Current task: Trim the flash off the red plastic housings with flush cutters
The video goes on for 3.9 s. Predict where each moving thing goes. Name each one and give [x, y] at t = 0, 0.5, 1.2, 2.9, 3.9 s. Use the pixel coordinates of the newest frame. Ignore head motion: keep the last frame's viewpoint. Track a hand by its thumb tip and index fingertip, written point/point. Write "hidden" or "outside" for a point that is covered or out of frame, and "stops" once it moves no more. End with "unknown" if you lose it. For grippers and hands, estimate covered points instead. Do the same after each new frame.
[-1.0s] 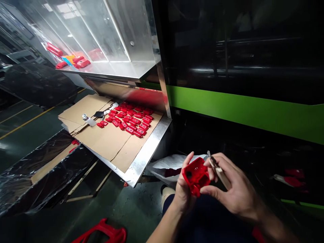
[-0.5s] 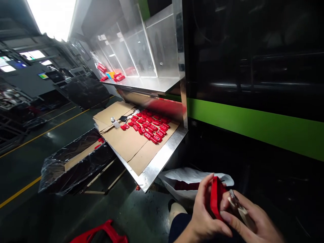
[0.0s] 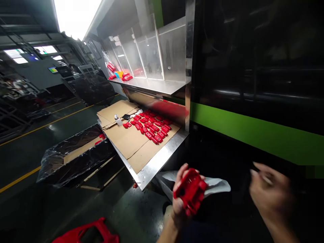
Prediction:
red plastic housing: [190, 192] [190, 183] [196, 188] hidden [220, 217]
flush cutters with pale handles: [266, 179] [238, 174] [233, 182] [213, 203] [224, 194]
left hand: [186, 195]/[189, 168] [172, 196]/[178, 157] [186, 222]/[179, 158] unknown
right hand: [252, 174]/[257, 174] [238, 181]/[231, 168] [235, 194]/[230, 176] [210, 199]/[209, 196] [219, 186]/[219, 191]

